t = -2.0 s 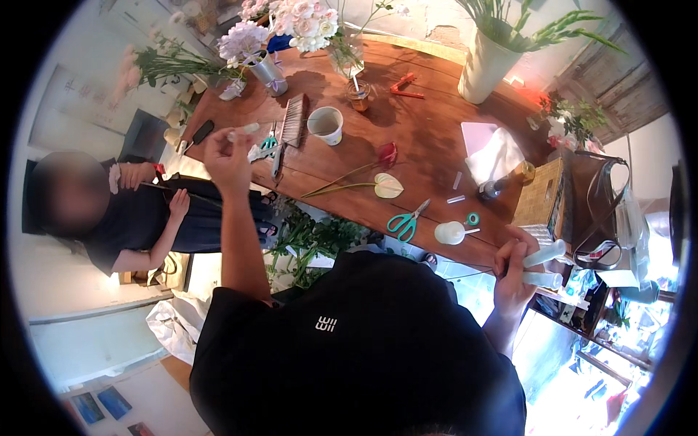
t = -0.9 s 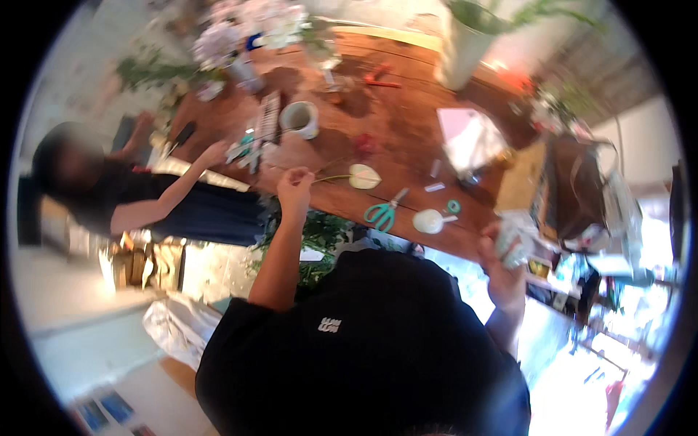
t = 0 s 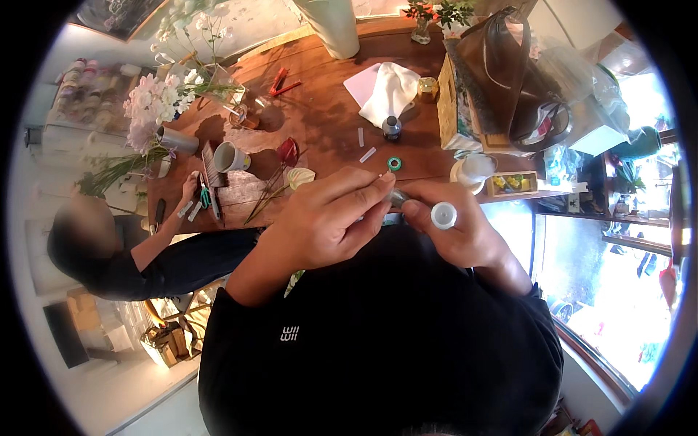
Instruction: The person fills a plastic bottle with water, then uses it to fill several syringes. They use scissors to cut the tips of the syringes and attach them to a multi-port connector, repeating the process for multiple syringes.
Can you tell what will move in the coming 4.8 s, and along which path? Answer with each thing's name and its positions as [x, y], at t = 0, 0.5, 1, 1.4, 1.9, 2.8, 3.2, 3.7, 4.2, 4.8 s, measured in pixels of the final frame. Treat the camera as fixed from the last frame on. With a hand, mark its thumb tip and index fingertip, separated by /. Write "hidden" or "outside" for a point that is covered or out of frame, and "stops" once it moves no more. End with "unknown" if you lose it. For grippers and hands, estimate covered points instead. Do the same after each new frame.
translucent squeeze bottle with bent spout: [368, 191] [368, 191] [367, 190] [362, 188] [363, 227] [387, 233] [378, 235] [395, 245] [431, 248] [540, 280]
clear plastic flower tube: [398, 198] [438, 189] [482, 190] [457, 203] [451, 205] [490, 220] [503, 229] [525, 253] [543, 263] [592, 313]
clear plastic flower tube: [443, 216] [491, 217] [533, 237] [497, 254] [479, 263] [502, 280] [516, 294] [531, 318] [542, 326] [567, 365]
left hand: [380, 202]/[394, 178] [382, 188]/[383, 158] [380, 205]/[365, 179] [376, 206]/[366, 173] [372, 259]/[375, 210] [380, 265]/[381, 207] [369, 265]/[370, 206] [383, 270]/[389, 219] [407, 274]/[430, 231] [495, 290]/[537, 271]
right hand: [407, 209]/[396, 201] [442, 197]/[433, 201] [491, 204]/[466, 199] [454, 214]/[452, 205] [447, 226]/[445, 195] [485, 233]/[503, 201] [494, 245]/[516, 211] [518, 265]/[547, 252] [531, 273]/[562, 262] [585, 307]/[600, 314]

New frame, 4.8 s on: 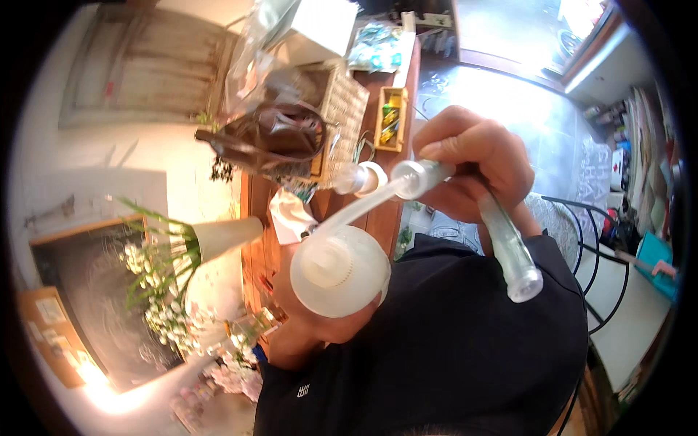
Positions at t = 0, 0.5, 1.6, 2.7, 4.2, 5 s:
translucent squeeze bottle with bent spout: [339, 271] [385, 230] [404, 221] [415, 224] [392, 221] [386, 214]
clear plastic flower tube: [420, 177] [550, 152] [569, 150] [575, 155] [528, 139] [510, 136]
clear plastic flower tube: [509, 251] [575, 254] [588, 248] [594, 243] [585, 189] [570, 114]
left hand: [367, 294]/[348, 256] [431, 270]/[398, 196] [450, 259]/[423, 189] [463, 259]/[439, 189] [429, 256]/[403, 186] [422, 239]/[389, 179]
right hand: [401, 199]/[432, 150] [520, 162]/[569, 138] [547, 158]/[583, 131] [552, 163]/[585, 139] [517, 168]/[517, 125] [538, 135]/[495, 137]

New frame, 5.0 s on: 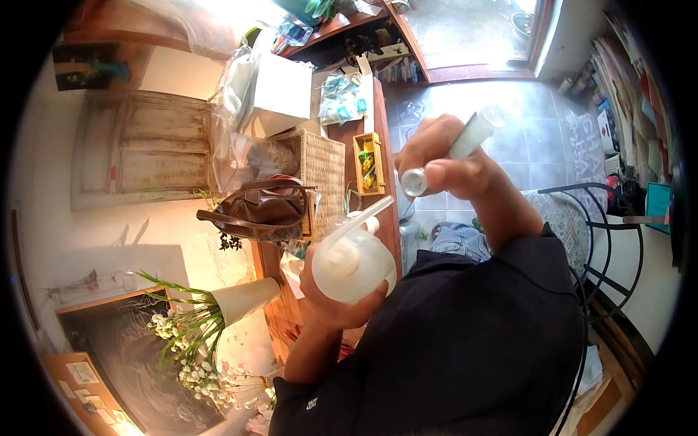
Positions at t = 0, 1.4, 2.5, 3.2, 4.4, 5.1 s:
translucent squeeze bottle with bent spout: [352, 265] [345, 342] [344, 338] [344, 338] [341, 332] [200, 379]
clear plastic flower tube: [414, 182] [312, 351] [278, 360] [267, 350] [261, 335] [283, 302]
clear plastic flower tube: [476, 133] [308, 343] [344, 428] hidden hidden hidden
left hand: [380, 282]/[341, 238] [352, 348]/[322, 343] [340, 430]/[342, 430] [352, 424]/[352, 432] [393, 298]/[368, 296] [334, 338]/[299, 321]
right hand: [430, 177]/[411, 183] [310, 355]/[313, 348] [280, 363]/[289, 362] [265, 354]/[285, 357] [254, 345]/[283, 337] [275, 315]/[295, 299]

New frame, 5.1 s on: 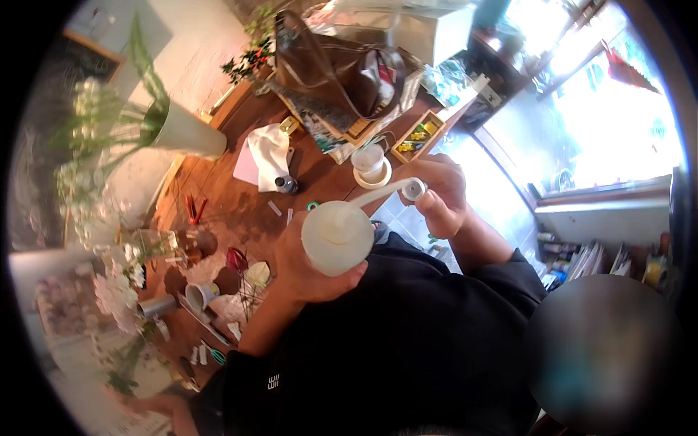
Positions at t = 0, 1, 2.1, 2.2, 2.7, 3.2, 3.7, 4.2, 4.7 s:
translucent squeeze bottle with bent spout: [337, 237] [556, 205] [577, 223] [577, 224] [608, 211] [303, 259] [286, 280] [252, 333] [252, 333]
clear plastic flower tube: [413, 190] [541, 196] [561, 210] [561, 210] [558, 214] [480, 219] [157, 305] [136, 331] [186, 323]
left hand: [360, 262]/[333, 214] [465, 229]/[467, 179] [489, 242]/[494, 193] [489, 243]/[493, 194] [478, 244]/[476, 190] [348, 234]/[328, 221] [330, 245]/[305, 235] [301, 353]/[296, 352] [315, 358]/[311, 358]
right hand: [423, 200]/[404, 194] [541, 202]/[536, 197] [563, 219]/[556, 209] [563, 220]/[556, 209] [569, 218]/[540, 204] [489, 218]/[458, 226] [138, 303]/[177, 309] [131, 330]/[143, 333] [189, 332]/[185, 324]

